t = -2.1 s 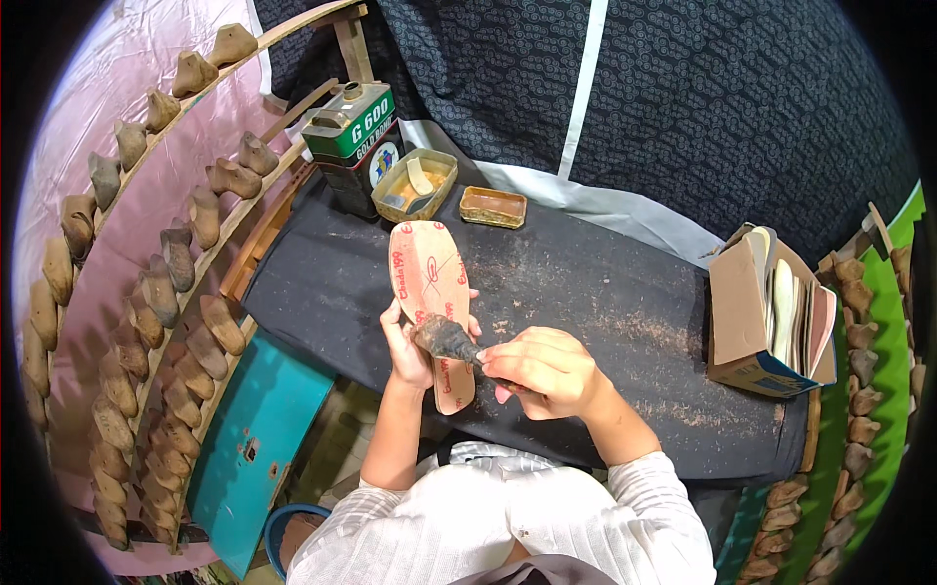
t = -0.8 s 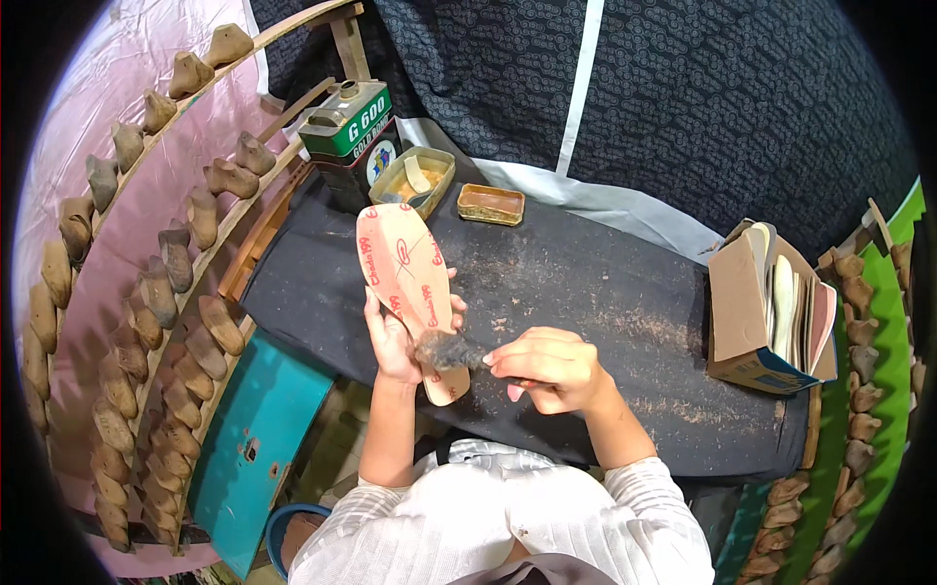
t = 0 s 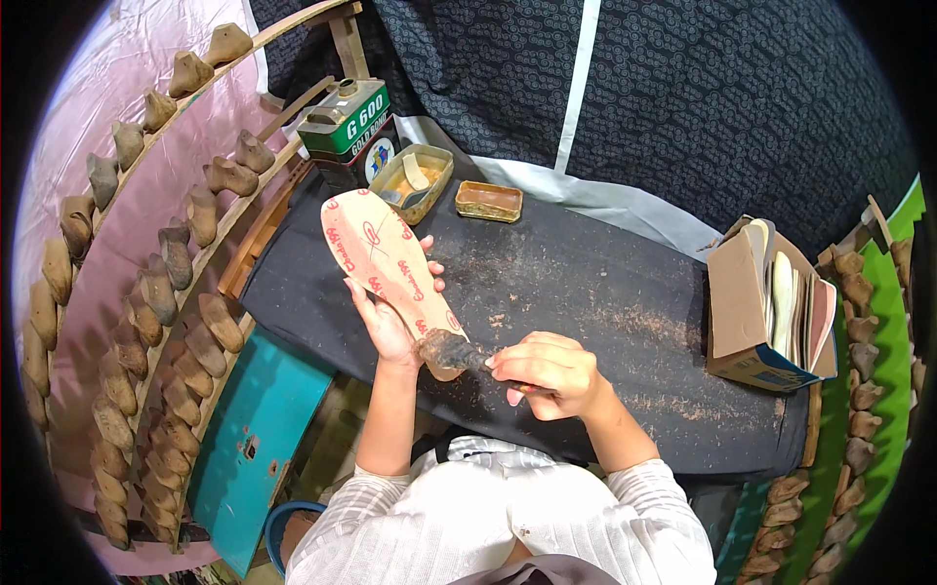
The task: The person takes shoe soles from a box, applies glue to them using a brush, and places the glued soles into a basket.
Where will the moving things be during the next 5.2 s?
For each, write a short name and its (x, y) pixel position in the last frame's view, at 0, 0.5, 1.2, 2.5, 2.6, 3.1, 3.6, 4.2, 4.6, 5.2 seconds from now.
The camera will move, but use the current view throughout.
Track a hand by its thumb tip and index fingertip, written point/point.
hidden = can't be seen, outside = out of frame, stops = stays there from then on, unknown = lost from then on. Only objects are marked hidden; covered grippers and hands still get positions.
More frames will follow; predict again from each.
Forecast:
pink shoe sole with red lettering: (394, 278) (403, 264) (390, 253) (362, 266) (355, 267) (335, 276) (376, 297) (377, 302) (423, 295) (435, 297)
dark glue brush: (482, 361) (491, 355) (477, 352) (491, 376) (496, 376) (507, 333) (510, 203) (508, 205) (447, 246) (461, 238)
left hand: (345, 278)/(396, 231) (359, 266)/(409, 226) (345, 269)/(408, 217) (314, 286)/(368, 229) (310, 285)/(365, 229) (294, 297)/(344, 240) (332, 311)/(395, 267) (334, 317)/(397, 277) (374, 307)/(444, 286) (382, 307)/(455, 290)
right hand: (500, 388)/(498, 368) (508, 383)/(508, 361) (496, 395)/(497, 381) (516, 405)/(513, 395) (521, 400)/(517, 389) (535, 355)/(528, 344) (530, 211)/(523, 198) (529, 213)/(520, 199) (478, 285)/(470, 264) (485, 284)/(483, 270)

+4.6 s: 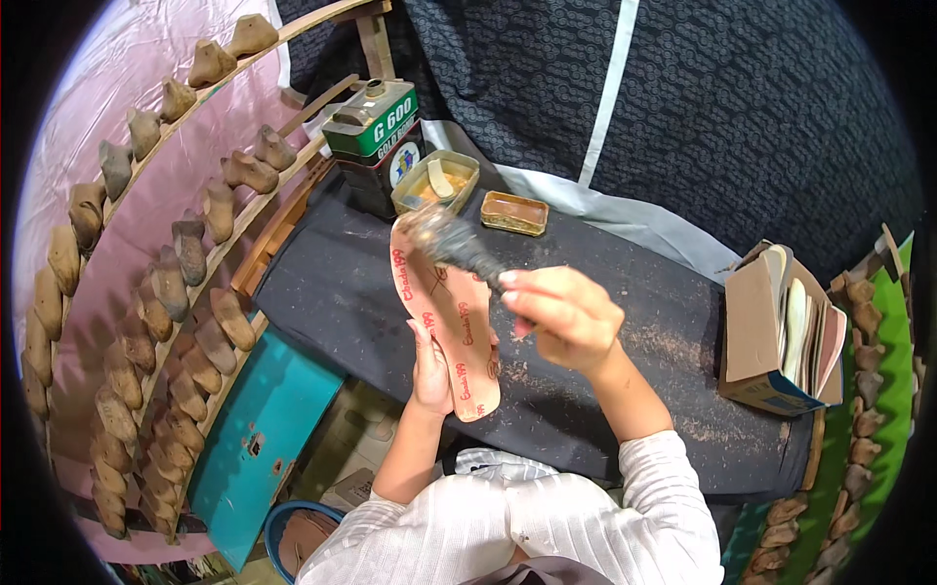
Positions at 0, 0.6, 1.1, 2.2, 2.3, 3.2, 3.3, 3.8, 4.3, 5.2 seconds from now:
pink shoe sole with red lettering: (449, 310) (462, 314) (461, 312) (452, 316) (445, 309) (446, 304) (439, 304) (431, 301) (429, 301) (415, 310)
dark glue brush: (485, 268) (500, 261) (522, 253) (498, 330) (495, 358) (491, 342) (495, 364) (497, 362) (503, 343) (531, 215)
left hand: (398, 320)/(470, 302) (407, 322)/(482, 307) (409, 324)/(484, 310) (402, 318)/(471, 302) (400, 315)/(463, 299) (396, 304)/(452, 277) (396, 302)/(453, 277) (386, 304)/(443, 279) (380, 304)/(436, 275) (376, 316)/(428, 284)
right hand: (512, 308)/(509, 290) (521, 308)/(522, 296) (536, 302)/(537, 288) (524, 370)/(521, 355) (528, 386)/(518, 373) (523, 377)/(513, 363) (522, 385)/(512, 371) (523, 379)/(518, 364) (526, 359)/(526, 346) (546, 211)/(544, 202)

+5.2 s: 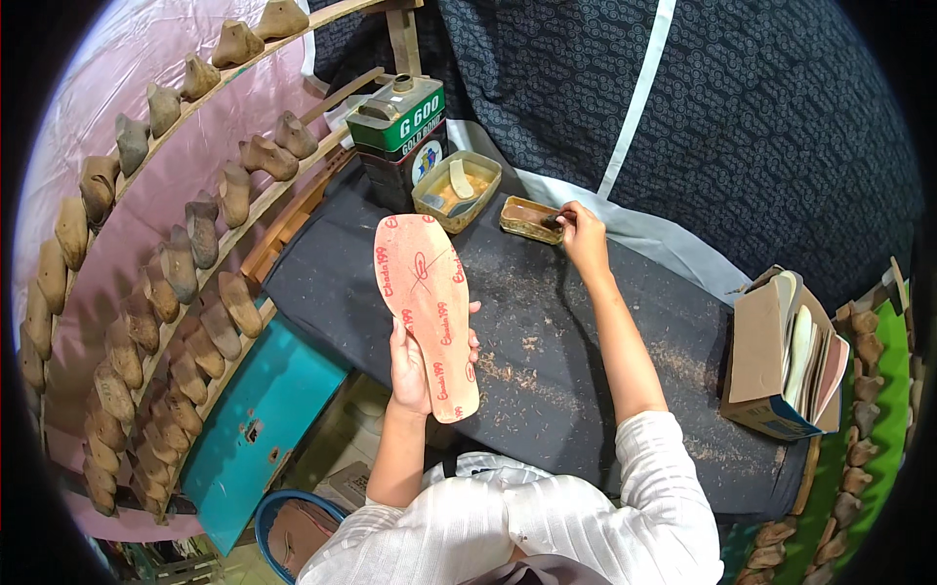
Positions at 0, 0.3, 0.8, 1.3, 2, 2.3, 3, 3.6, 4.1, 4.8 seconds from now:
pink shoe sole with red lettering: (432, 310) (435, 308) (453, 308) (445, 306) (449, 299) (447, 296) (451, 301) (445, 293) (436, 289) (429, 294)
dark glue brush: (550, 222) (567, 204) (531, 285) (531, 314) (519, 333) (518, 366) (507, 318) (500, 359) (515, 362) (511, 343)
left hand: (393, 314)/(447, 285) (396, 309)/(454, 284) (411, 311)/(472, 290) (405, 312)/(466, 291) (396, 308)/(458, 280) (403, 302)/(462, 270) (406, 298)/(451, 266) (401, 295)/(456, 263) (391, 300)/(440, 259) (382, 298)/(436, 259)
right hand: (566, 219)/(565, 210) (581, 215)/(582, 204) (543, 316)/(552, 301) (544, 352)/(551, 335) (536, 376)/(541, 359) (534, 393)/(538, 371) (527, 375)/(527, 351) (522, 400)/(518, 381) (530, 399)/(533, 377) (530, 390)/(530, 371)

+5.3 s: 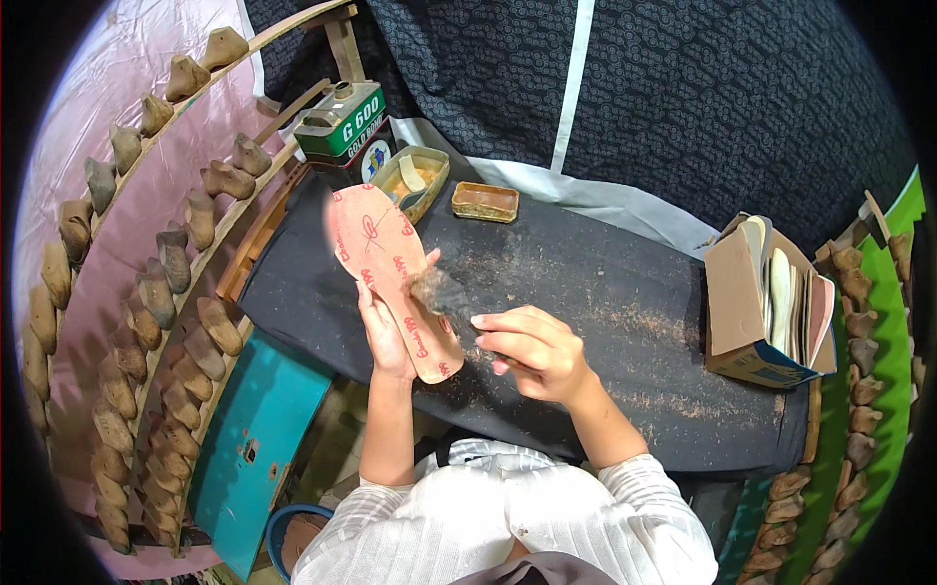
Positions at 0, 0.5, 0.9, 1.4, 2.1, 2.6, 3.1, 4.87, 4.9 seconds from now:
pink shoe sole with red lettering: (395, 275) (387, 266) (373, 268) (373, 276) (386, 267) (374, 263) (370, 263) (341, 264) (342, 264)
dark glue brush: (466, 314) (454, 328) (465, 327) (461, 316) (475, 321) (485, 361) (489, 351) (481, 338) (482, 338)
left hand: (352, 278)/(398, 241) (344, 278)/(387, 237) (331, 281)/(376, 237) (334, 288)/(377, 242) (347, 281)/(389, 246) (343, 277)/(395, 250) (340, 280)/(396, 253) (320, 282)/(372, 244) (318, 283)/(370, 244)
right hand: (490, 361)/(486, 340) (478, 374)/(476, 355) (489, 374)/(487, 354) (486, 365)/(486, 348) (493, 367)/(488, 353) (516, 386)/(502, 374) (512, 381)/(507, 367) (505, 363)/(501, 351) (504, 366)/(499, 354)

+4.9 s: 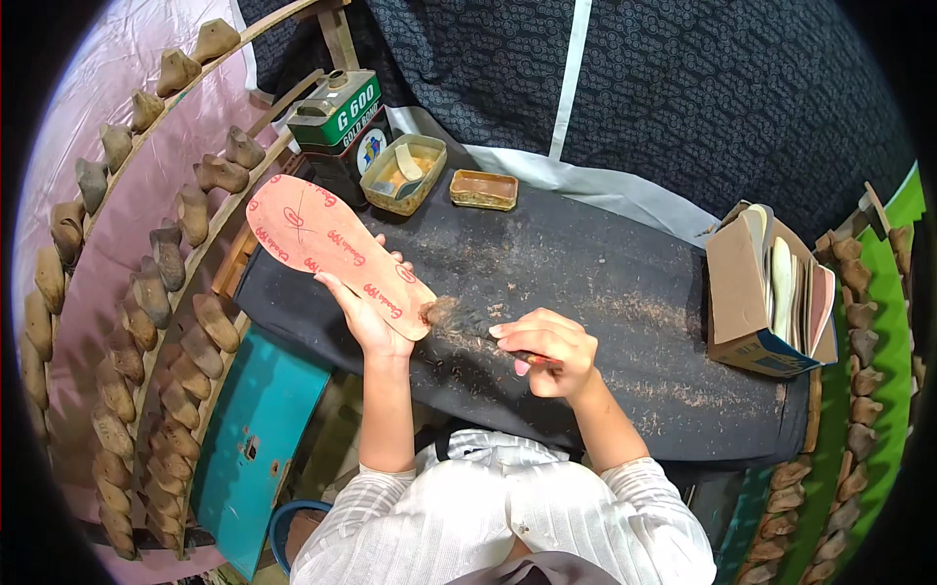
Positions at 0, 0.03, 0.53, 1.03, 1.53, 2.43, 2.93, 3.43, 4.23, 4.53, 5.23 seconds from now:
pink shoe sole with red lettering: (340, 254) (340, 255) (340, 260) (345, 266) (342, 262) (352, 259) (350, 261) (353, 258) (381, 266) (387, 276) (485, 458)
dark glue brush: (486, 329) (487, 329) (495, 319) (489, 347) (490, 342) (492, 350) (490, 352) (490, 342) (500, 191) (501, 191) (486, 193)
left hand: (317, 274)/(371, 233) (316, 274)/(369, 234) (314, 281)/(375, 241) (316, 280)/(373, 243) (316, 277)/(371, 240) (317, 281)/(379, 239) (319, 279)/(376, 242) (324, 275)/(381, 243) (366, 296)/(412, 271) (373, 303)/(408, 282) (462, 421)/(433, 397)
right hand: (510, 354)/(506, 342) (509, 357)/(504, 345) (521, 348)/(514, 336) (516, 367)/(511, 356) (512, 367)/(509, 353) (511, 387)/(506, 374) (523, 372)/(516, 362) (523, 352)/(515, 343) (510, 194)/(510, 187) (506, 201)/(511, 188) (492, 395)/(482, 377)

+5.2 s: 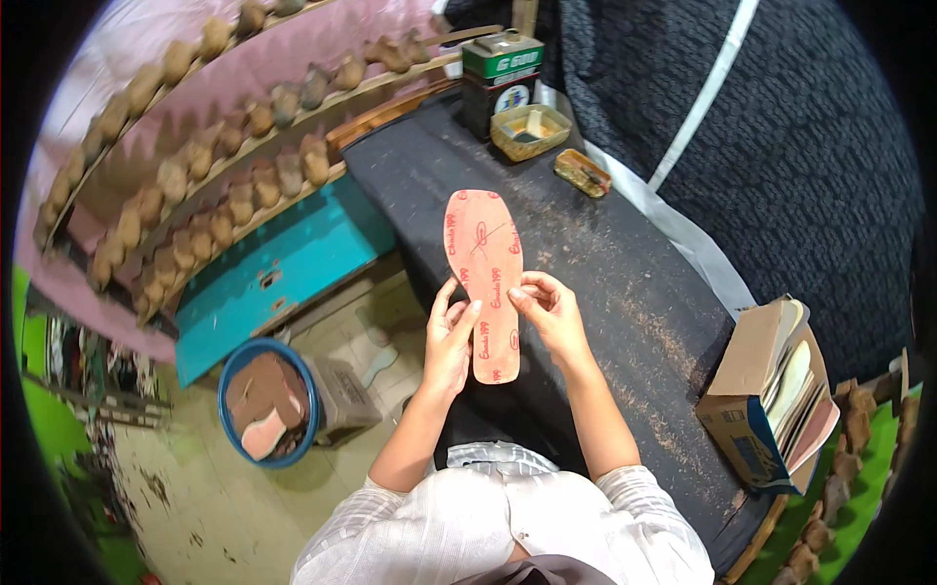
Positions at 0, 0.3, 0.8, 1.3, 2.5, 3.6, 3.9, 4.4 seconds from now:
pink shoe sole with red lettering: (488, 281) (413, 348) (282, 424) (201, 426) (250, 410) (248, 399) stops
left hand: (474, 301)/(463, 278) (415, 381)/(393, 352) (296, 447)/(278, 428) (230, 459)/(220, 442) (232, 389)/(222, 385) (212, 397)/(212, 397) (231, 405)/(228, 404) (399, 423)/(393, 419)
right hand: (510, 294)/(510, 282) (440, 356)/(439, 340) (305, 422)/(305, 406) (215, 421)/(216, 413) (282, 435)/(280, 407) (250, 404)/(248, 399) (272, 430)/(271, 427) (494, 523)/(500, 526)

